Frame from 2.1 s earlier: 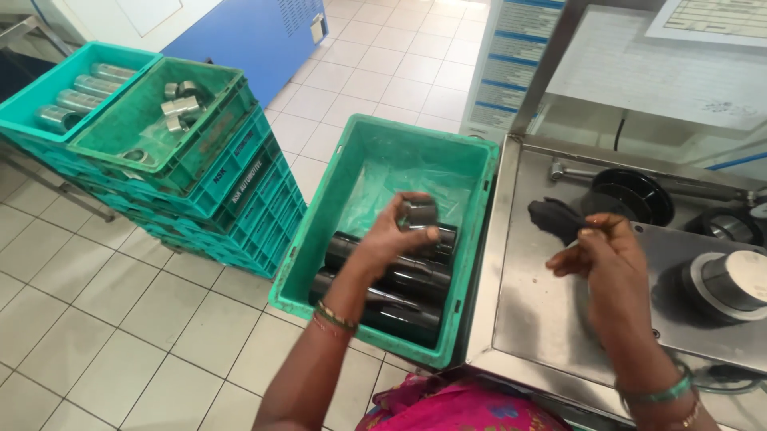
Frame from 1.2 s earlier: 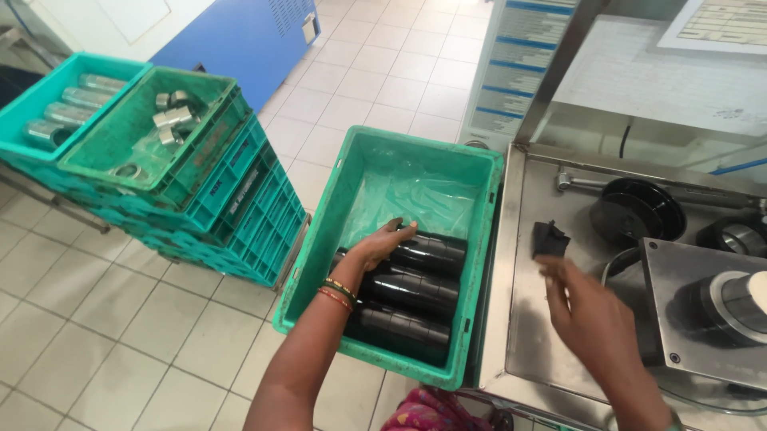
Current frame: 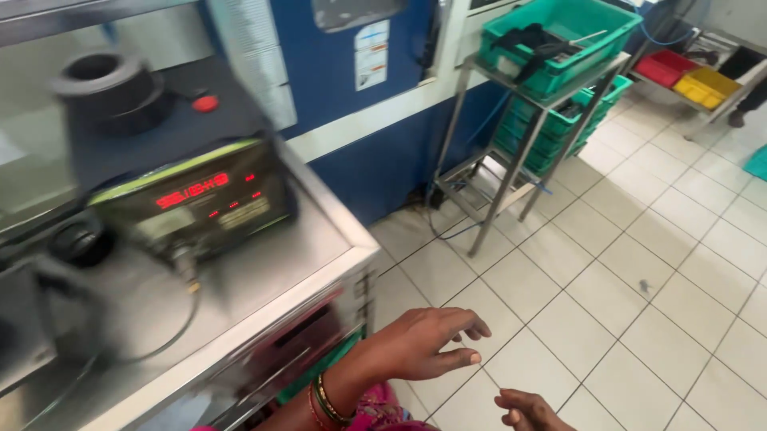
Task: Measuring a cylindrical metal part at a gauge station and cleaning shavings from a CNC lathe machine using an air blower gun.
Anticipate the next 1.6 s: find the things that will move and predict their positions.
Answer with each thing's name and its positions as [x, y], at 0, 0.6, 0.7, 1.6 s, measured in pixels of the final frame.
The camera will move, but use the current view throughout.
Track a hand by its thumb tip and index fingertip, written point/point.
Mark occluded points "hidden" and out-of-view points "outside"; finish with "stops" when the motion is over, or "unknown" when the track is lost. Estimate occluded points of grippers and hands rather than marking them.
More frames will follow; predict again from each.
left hand: [477, 358]/[480, 334] [579, 145]/[579, 142] [577, 122]/[576, 121] [542, 56]/[529, 48]
right hand: [510, 404]/[506, 395] [613, 249]/[612, 250] [609, 240]/[607, 240] [618, 24]/[611, 30]

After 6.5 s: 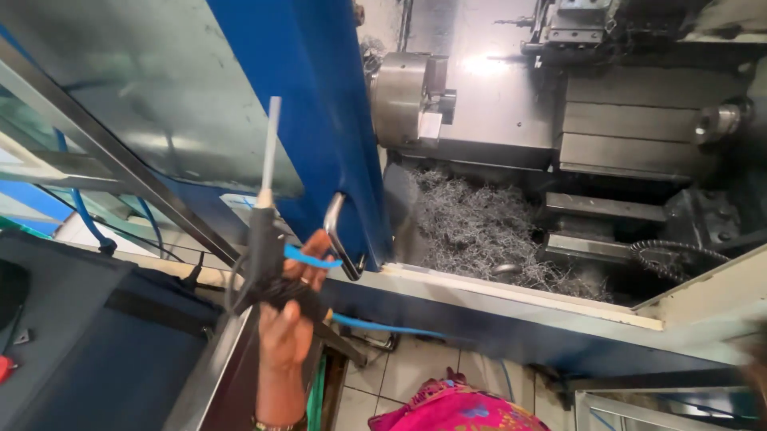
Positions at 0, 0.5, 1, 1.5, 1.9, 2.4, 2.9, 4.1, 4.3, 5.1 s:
air blower gun: [264, 254] [410, 273] [420, 233] [435, 161] [432, 158] [445, 128] [438, 137] [450, 116] [439, 174] [353, 229]
dark metal ring: hidden [506, 183] [482, 78] [473, 74] [473, 67] [489, 77] [465, 100] [494, 126] [487, 125] [454, 110]
shiny machined metal ring: [445, 107] [445, 107] [445, 107] [446, 111] [447, 106] [482, 116] [459, 137] [489, 162] [484, 162] [464, 140]
left hand: [294, 303]/[299, 254] [412, 308]/[411, 297] [435, 250]/[422, 251] [451, 168]/[439, 180] [444, 170]/[436, 180] [458, 128]/[445, 154] [452, 136]/[416, 155] [462, 120]/[444, 132] [439, 185]/[431, 198] [363, 229]/[347, 217]
right hand: [748, 341]/[711, 300] [527, 179]/[503, 173] [507, 62]/[468, 79] [500, 59]/[463, 66] [501, 53]/[462, 63] [513, 60]/[477, 74] [486, 84]/[457, 96] [514, 110]/[485, 122] [506, 112]/[483, 120] [460, 112]/[454, 106]

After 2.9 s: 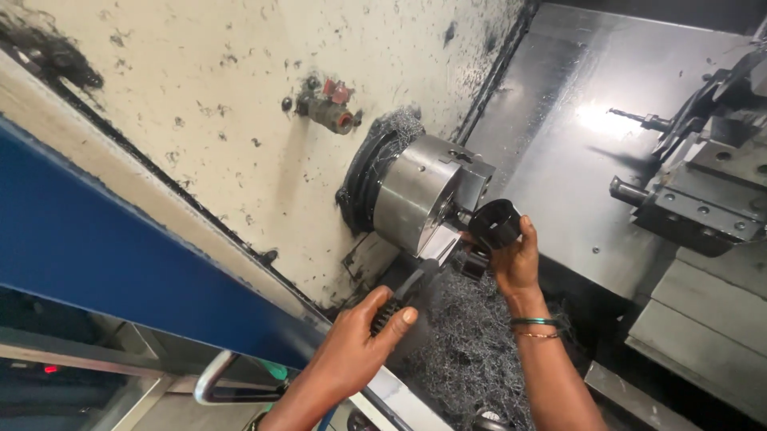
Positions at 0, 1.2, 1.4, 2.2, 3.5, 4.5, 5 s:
air blower gun: [407, 290] [436, 267] [393, 334] [237, 382] [232, 388] hidden hidden
dark metal ring: [495, 224] [526, 268] [520, 261] [484, 223] [477, 224] stops
shiny machined metal ring: [473, 263] [502, 309] [499, 304] [485, 264] [496, 284] stops
left hand: [410, 312]/[382, 292] [438, 289]/[428, 276] [373, 364]/[376, 356] [252, 384]/[241, 362] [249, 382]/[239, 363] unknown
right hand: [529, 217]/[488, 213] [560, 262]/[519, 256] [549, 258]/[519, 248] [488, 232]/[490, 215] [477, 230]/[497, 217] [473, 234]/[495, 220] [473, 236]/[496, 221]

